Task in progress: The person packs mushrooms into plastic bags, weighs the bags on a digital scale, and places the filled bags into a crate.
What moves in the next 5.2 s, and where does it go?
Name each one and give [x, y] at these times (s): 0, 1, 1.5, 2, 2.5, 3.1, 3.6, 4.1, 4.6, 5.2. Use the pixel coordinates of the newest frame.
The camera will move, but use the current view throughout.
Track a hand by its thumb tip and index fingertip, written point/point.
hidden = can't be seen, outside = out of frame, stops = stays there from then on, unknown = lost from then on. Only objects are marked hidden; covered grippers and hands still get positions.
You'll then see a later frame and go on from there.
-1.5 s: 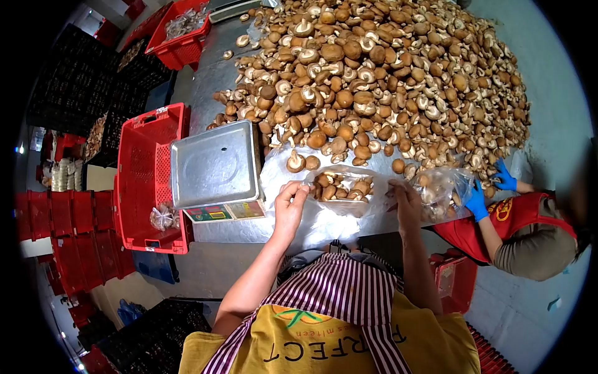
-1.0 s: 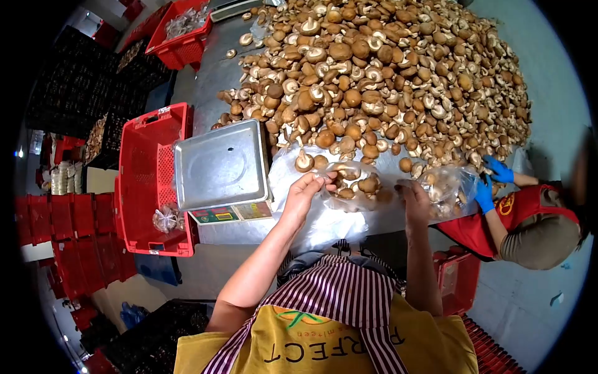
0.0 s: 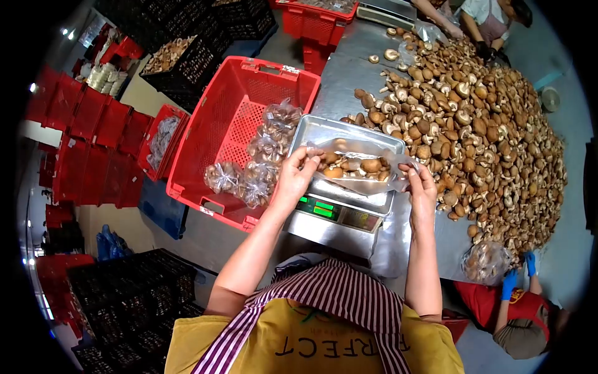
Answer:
clear plastic bag of mushrooms: [355, 166] [345, 167] [332, 167] [346, 173] [338, 166] [336, 160] [248, 154] [231, 157] [240, 149] [258, 156]
left hand: [315, 157]/[320, 152] [311, 168]/[308, 159] [343, 154]/[346, 160] [333, 151]/[336, 146] [325, 129]/[327, 133] [331, 130]/[337, 118] [233, 137]/[241, 131] [231, 170]/[226, 161] [241, 160]/[245, 153] [364, 199]/[372, 192]
right hand: [413, 170]/[407, 163] [406, 178]/[411, 174] [375, 163]/[368, 153] [364, 165]/[365, 162] [362, 153]/[353, 152] [346, 182]/[349, 176] [348, 153]/[343, 140] [415, 206]/[417, 200] [455, 215]/[462, 208] [465, 214]/[469, 208]

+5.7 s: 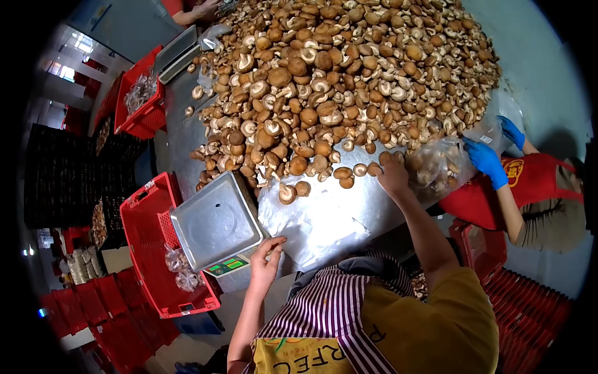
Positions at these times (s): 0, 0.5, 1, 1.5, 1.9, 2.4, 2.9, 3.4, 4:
handful of small brown mushrooms: hidden hidden hidden [336, 178] [330, 209] [337, 215] [332, 218] [320, 218] [307, 236]
left hand: [279, 248]/[282, 240] [318, 232]/[320, 224] [331, 229]/[334, 223] [329, 192]/[329, 182] [328, 203]/[333, 205] [333, 196]/[339, 194] [325, 203]/[338, 205] [315, 209]/[323, 198] [302, 218]/[310, 223]
right hand: [377, 166]/[381, 165] [365, 162]/[364, 156] [346, 148]/[349, 143] [345, 179]/[340, 182] [369, 155]/[376, 149] [353, 188]/[359, 173] [347, 135]/[355, 126] [330, 170]/[333, 166] [356, 162]/[355, 146]

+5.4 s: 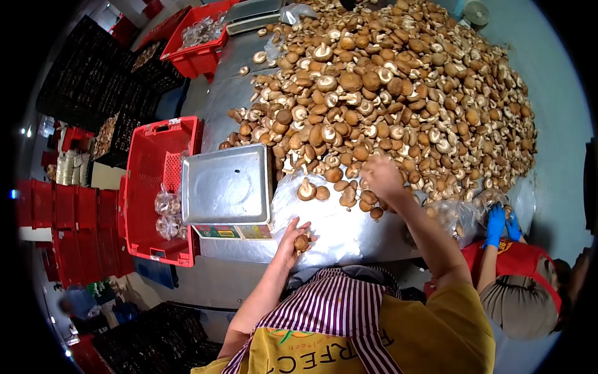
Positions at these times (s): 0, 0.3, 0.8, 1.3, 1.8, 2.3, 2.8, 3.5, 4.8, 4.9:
handful of small brown mushrooms: [302, 243] [307, 240] [325, 238] [320, 224] [315, 225] [315, 224] [322, 259] [297, 245] [311, 240] [311, 240]
left hand: [302, 230]/[298, 220] [310, 226]/[312, 216] [331, 222]/[337, 207] [324, 217]/[328, 203] [310, 211]/[319, 200] [319, 227]/[312, 195] [320, 240]/[336, 236] [292, 231]/[304, 223] [310, 226]/[316, 220] [312, 225]/[317, 219]
right hand: [365, 172]/[367, 169] [372, 133]/[376, 126] [357, 188]/[357, 188] [359, 141]/[364, 135] [366, 157]/[367, 155] [350, 197]/[347, 194] [324, 198]/[322, 186] [341, 193]/[333, 198] [356, 216]/[347, 210] [365, 216]/[352, 210]

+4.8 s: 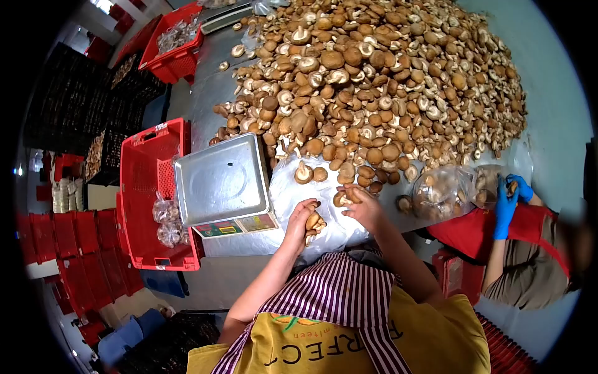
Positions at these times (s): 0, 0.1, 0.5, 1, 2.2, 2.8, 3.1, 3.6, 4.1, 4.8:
handful of small brown mushrooms: [314, 223] [314, 221] [364, 220] [430, 314] hidden hidden hidden hidden hidden hidden
large brown shiitake mushroom: hidden hidden hidden hidden [377, 156] [339, 155] [336, 183] [325, 192] [332, 197] [351, 203]
handful of white-stemmed mushrooms: hidden hidden hidden hidden [334, 166] [320, 214] [328, 207] [321, 214] [327, 215] hidden
left hand: [311, 207]/[316, 202] [313, 206]/[318, 200] [371, 227]/[373, 202] [412, 315]/[439, 309] [337, 171]/[333, 159] [317, 194]/[329, 200] [333, 190]/[336, 184] [325, 199]/[325, 193] [330, 205]/[331, 196] [322, 209]/[325, 201]
right hand: [356, 191]/[346, 187] [365, 190]/[351, 186] [372, 208]/[356, 205] [428, 315]/[429, 304] [376, 209]/[374, 205] [353, 155]/[345, 146] [358, 186]/[352, 172] [390, 204]/[393, 198] [368, 171]/[371, 163] [358, 151]/[356, 145]

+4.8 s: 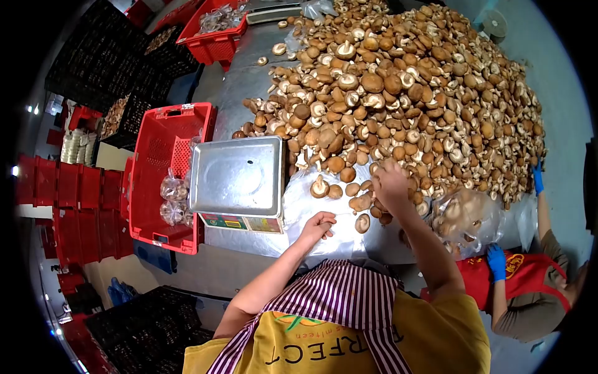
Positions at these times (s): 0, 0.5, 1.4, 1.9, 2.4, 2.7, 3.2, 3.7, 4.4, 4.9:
handful of white-stemmed mushrooms: hidden hidden [333, 215] [343, 216] [329, 234] [331, 232] [332, 228] [334, 214] [326, 225] [332, 223]
left hand: [330, 226]/[334, 218] [330, 211]/[336, 210] [331, 200]/[338, 201] [345, 204]/[351, 205] [332, 221]/[338, 220] [337, 217]/[343, 218] [333, 210]/[341, 210] [333, 194]/[337, 186] [327, 206]/[329, 198] [335, 204]/[338, 198]
right hand: [378, 179]/[377, 173] [345, 162]/[357, 149] [347, 175]/[346, 158] [327, 148]/[322, 131] [364, 198]/[356, 189] [334, 143]/[336, 135] [352, 177]/[355, 178] [368, 146]/[371, 142] [406, 138]/[407, 127] [379, 190]/[377, 183]

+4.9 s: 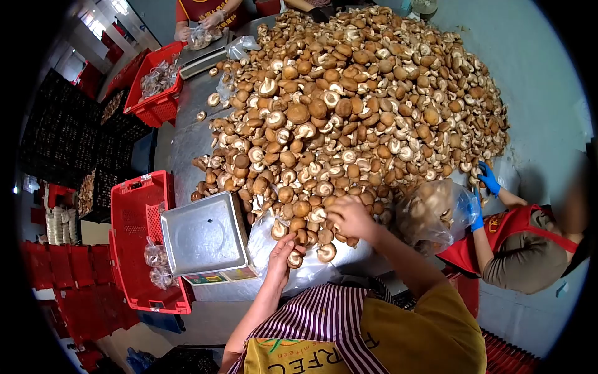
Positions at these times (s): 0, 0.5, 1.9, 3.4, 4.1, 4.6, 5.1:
handful of white-stemmed mushrooms: [295, 259] [298, 260] [296, 262] [296, 246] [295, 257] [287, 259] [279, 259]
left hand: [292, 242]/[295, 235] [294, 242]/[299, 236] [293, 248]/[297, 240] [281, 217]/[305, 214] [281, 229]/[304, 224] [273, 234]/[295, 227] [266, 236]/[286, 227]
right hand: [331, 216]/[328, 210] [342, 121]/[349, 97] [316, 166]/[314, 159] [292, 220]/[291, 210] [300, 156]/[296, 154] [297, 151]/[287, 151] [265, 150]/[271, 146]

